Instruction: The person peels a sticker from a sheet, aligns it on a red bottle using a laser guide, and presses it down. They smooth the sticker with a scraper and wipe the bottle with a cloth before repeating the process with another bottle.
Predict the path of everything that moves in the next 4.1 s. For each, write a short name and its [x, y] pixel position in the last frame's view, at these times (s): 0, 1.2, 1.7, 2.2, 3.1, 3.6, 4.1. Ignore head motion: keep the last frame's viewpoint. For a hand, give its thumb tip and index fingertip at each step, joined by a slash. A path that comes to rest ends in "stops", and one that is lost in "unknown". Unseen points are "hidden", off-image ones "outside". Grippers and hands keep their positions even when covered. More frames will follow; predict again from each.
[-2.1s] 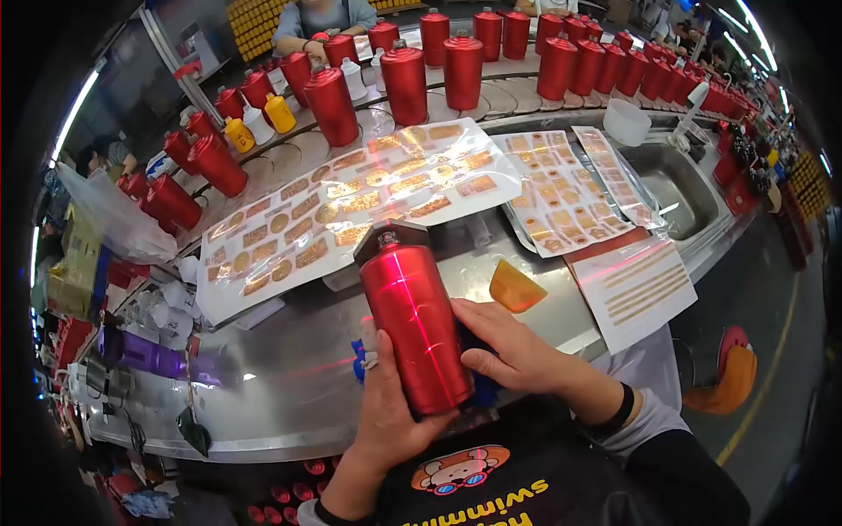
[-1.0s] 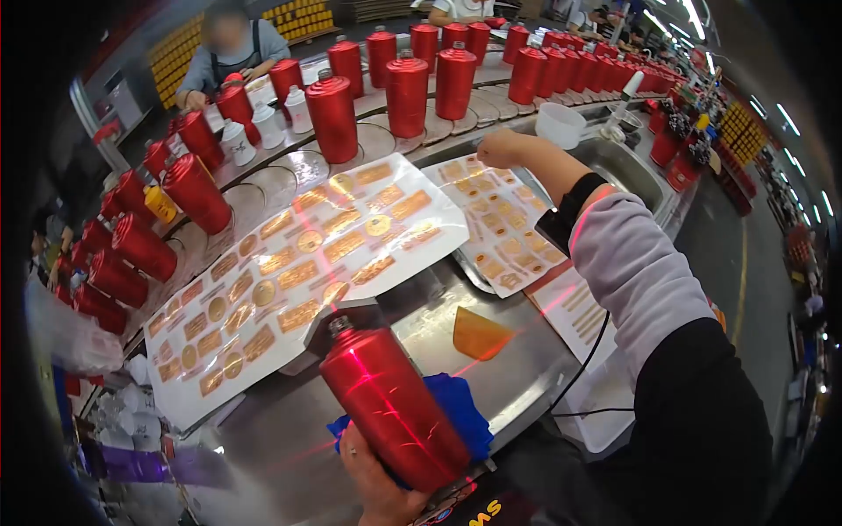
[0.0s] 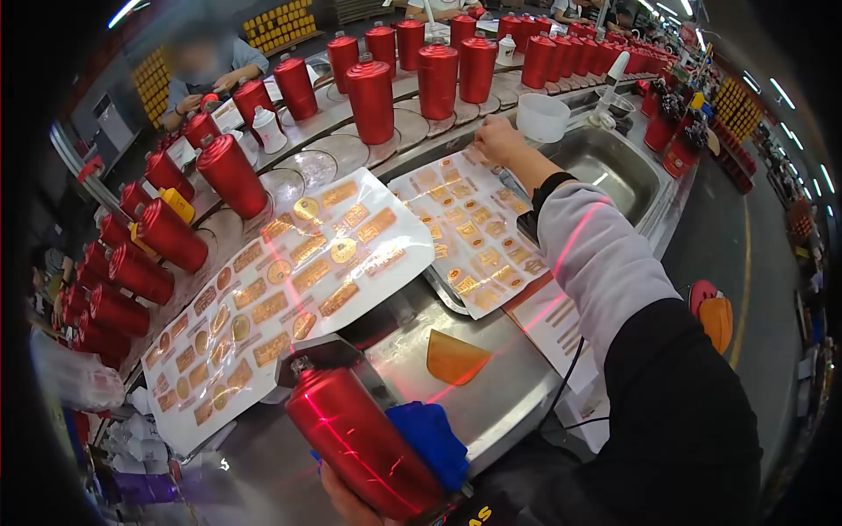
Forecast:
red bottle: [362, 442] [385, 468] [359, 441] [364, 446] [356, 458] stops
gold Chinese-character sticker: [476, 156] [364, 237] [459, 193] [399, 400] [339, 445] stops
left hand: [381, 497]/[321, 448] [323, 376]/[322, 375] [375, 484]/[297, 434] [429, 500]/[328, 471] [354, 463]/[293, 413] [346, 461]/[291, 412] [344, 461]/[291, 411]
right hand: [477, 148]/[478, 145] [412, 206]/[396, 208] [467, 184]/[471, 175] [417, 380]/[425, 357] [317, 428]/[324, 402] stops

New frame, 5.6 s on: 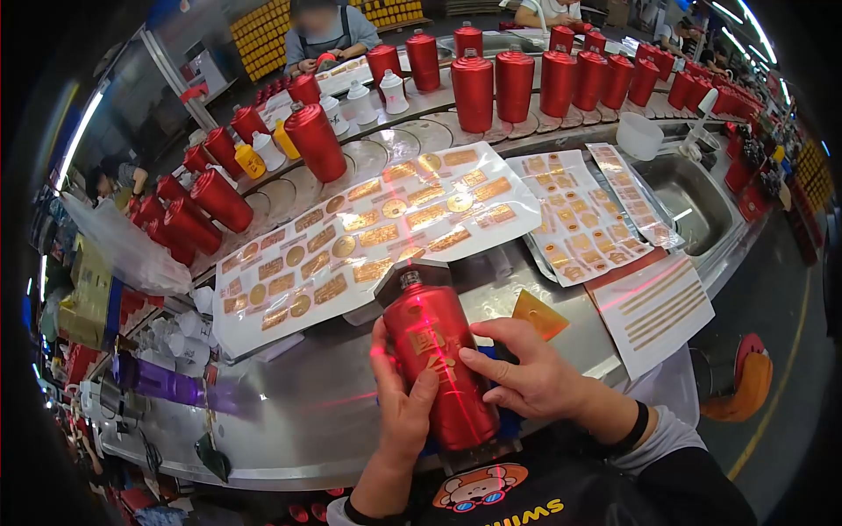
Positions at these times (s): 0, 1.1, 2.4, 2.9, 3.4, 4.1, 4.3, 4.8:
left hand: [430, 368]/[390, 316] [408, 328]/[389, 295] [407, 325]/[393, 295] [416, 332]/[390, 292] [404, 319]/[392, 292] [399, 324]/[393, 292] [403, 326]/[392, 292] [413, 339]/[386, 292]
right hand: [481, 399]/[462, 354] [454, 344]/[431, 294] [452, 368]/[435, 318] [444, 362]/[417, 314] [446, 353]/[424, 307] [449, 373]/[430, 322] [451, 373]/[433, 322] [435, 364]/[403, 325]

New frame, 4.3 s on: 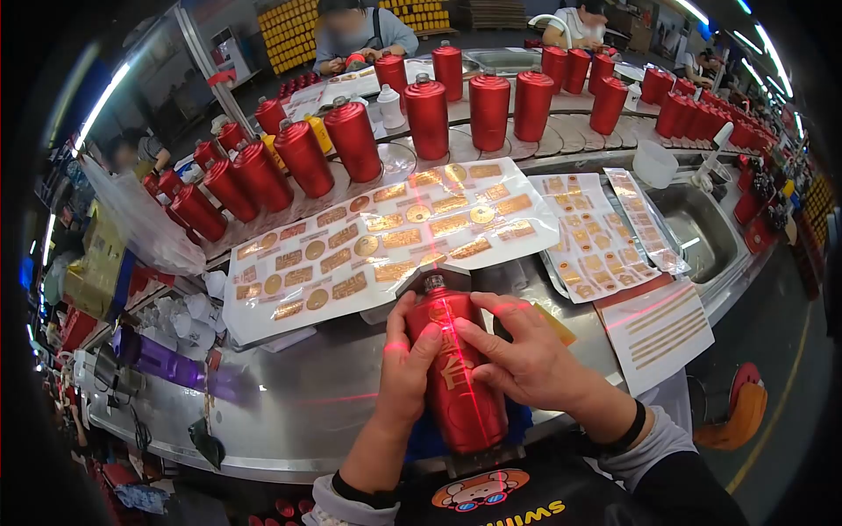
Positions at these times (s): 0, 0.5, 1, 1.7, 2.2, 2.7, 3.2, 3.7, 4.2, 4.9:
red bottle: [455, 368] [456, 372] [457, 367] [458, 369] [460, 370] [477, 365] [468, 362] [474, 364] [479, 366] [481, 366]
gold Chinese-character sticker: [449, 358] [450, 359] [451, 355] [451, 357] [454, 357] [472, 357] [458, 354] [466, 356] stops
dark green scraper: hidden hidden hidden hidden hidden hidden [510, 330] [528, 342] [522, 344] [523, 355]
left hand: [431, 326]/[417, 293] [439, 339]/[411, 292] [432, 327]/[418, 292] [416, 322]/[419, 291] [422, 325]/[418, 294] [481, 383]/[461, 310] [507, 448]/[501, 387] [479, 401]/[459, 342] [463, 352]/[465, 328] [477, 344]/[469, 318]
right hand: [473, 374]/[461, 324] [459, 365]/[434, 325] [471, 358]/[457, 313] [463, 370]/[443, 329] [469, 360]/[456, 326] [505, 377]/[504, 322] [506, 334]/[510, 308] [522, 337]/[516, 317] [517, 336]/[507, 318] [519, 346]/[506, 330]

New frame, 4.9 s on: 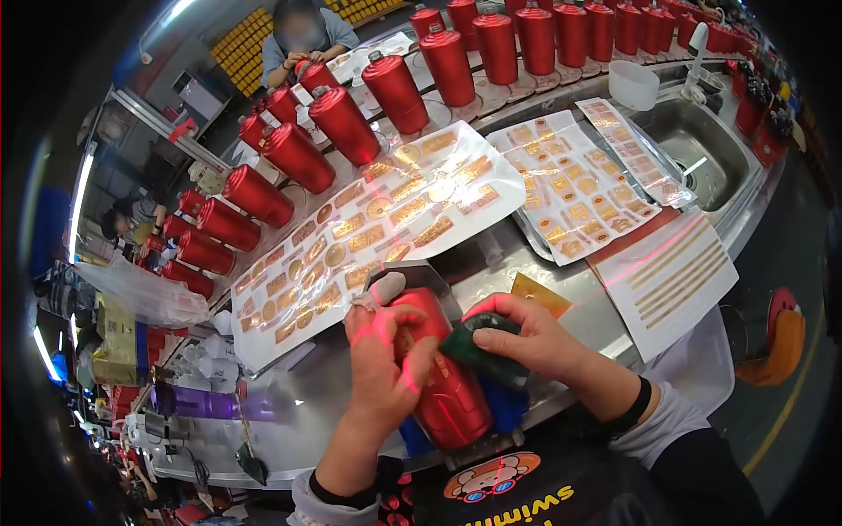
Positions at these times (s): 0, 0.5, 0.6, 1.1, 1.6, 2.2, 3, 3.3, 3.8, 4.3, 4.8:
dark green scraper: [484, 346] [490, 355] [492, 353] [500, 352] [489, 354] hidden hidden hidden [393, 306] [439, 286] hidden
left hand: [429, 344]/[415, 318] [437, 354]/[415, 310] [440, 356]/[412, 308] [440, 364]/[398, 310] [418, 370]/[403, 335] [434, 348]/[433, 336] [426, 339]/[417, 304] [465, 412]/[442, 351] [472, 428]/[404, 388] [415, 382]/[397, 315] [463, 438]/[394, 390]
right hand: [475, 338]/[465, 321] [480, 343]/[468, 328] [482, 344]/[470, 329] [492, 342]/[482, 326] [482, 347]/[470, 330] [483, 351]/[464, 333] [452, 364]/[456, 353] [482, 344]/[462, 318] [406, 318]/[407, 295] [429, 288]/[429, 261] [398, 332]/[390, 310]

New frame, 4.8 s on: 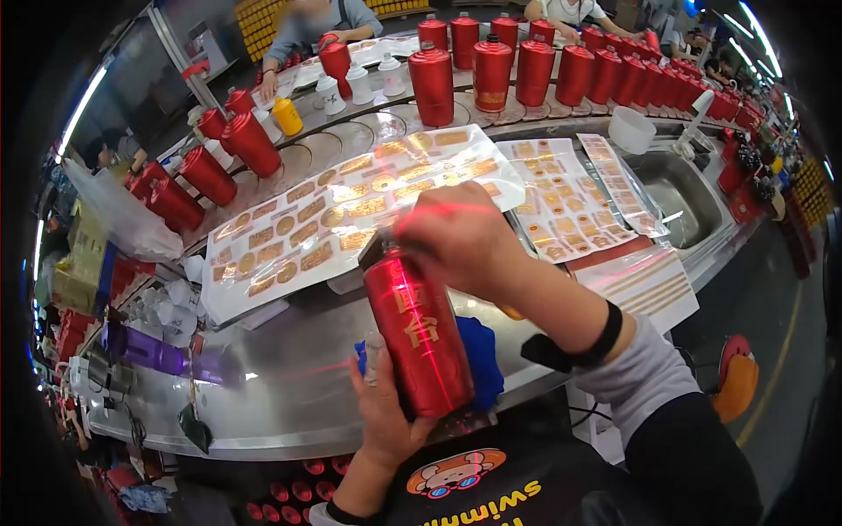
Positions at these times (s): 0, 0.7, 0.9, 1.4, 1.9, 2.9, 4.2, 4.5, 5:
red bottle: [418, 333] [416, 324] [415, 323] [415, 330] [415, 330] [402, 340] [420, 328] stops
gold Chinese-character sticker: [414, 313] [405, 304] [401, 307] [402, 313] [402, 313] [374, 329] [410, 310] stops
sticker with round gold emblem: [449, 138] [449, 138] [439, 138] [342, 167] [438, 373] [673, 218] [623, 250] [452, 387] [440, 378]
left hand: [446, 407]/[384, 349] [417, 368]/[399, 300] [407, 379]/[392, 319] [306, 279]/[278, 225] [390, 399]/[391, 393] [363, 372]/[371, 374] [459, 319]/[430, 222] [408, 386]/[410, 380] [401, 378]/[399, 381]
right hand: [411, 282]/[411, 258] [470, 134]/[464, 127] [457, 136]/[465, 133] [348, 141]/[358, 133] [497, 330]/[509, 325] [683, 213]/[690, 209] [617, 213]/[628, 206] [510, 348]/[518, 342] [501, 356]/[506, 356]

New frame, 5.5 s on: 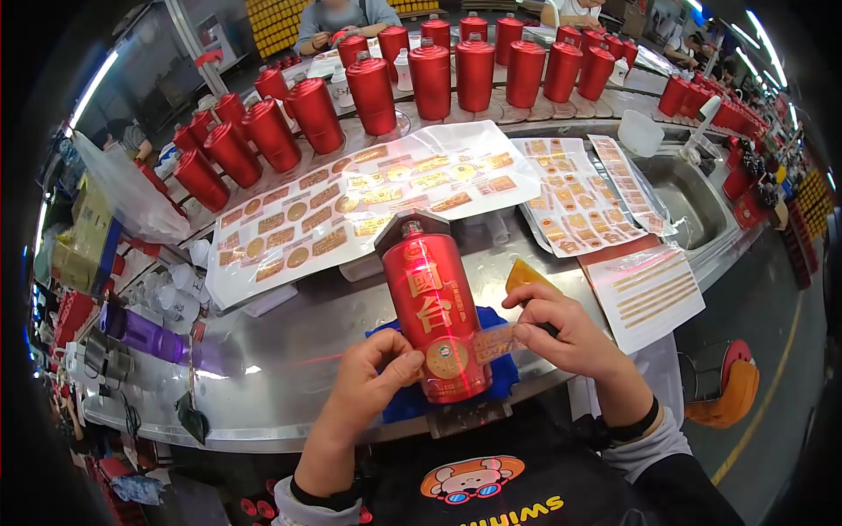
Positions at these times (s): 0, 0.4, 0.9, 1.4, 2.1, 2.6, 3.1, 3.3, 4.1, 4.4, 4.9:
left hand: [421, 355]/[413, 363] [422, 353]/[413, 364] [422, 353]/[410, 364] [423, 353]/[412, 363] [421, 355]/[408, 365] [421, 356]/[406, 365] [421, 357]/[409, 366] [418, 357]/[406, 365] [440, 384]/[392, 316] [441, 384]/[394, 314] [486, 420]/[470, 369]
right hand: [517, 334]/[523, 337] [515, 334]/[520, 336] [512, 334]/[517, 333] [510, 335]/[514, 335] [506, 336]/[513, 334] [504, 335]/[510, 332] [503, 336]/[510, 331] [503, 333]/[508, 332] [466, 386]/[477, 294] [472, 374]/[475, 295] unknown

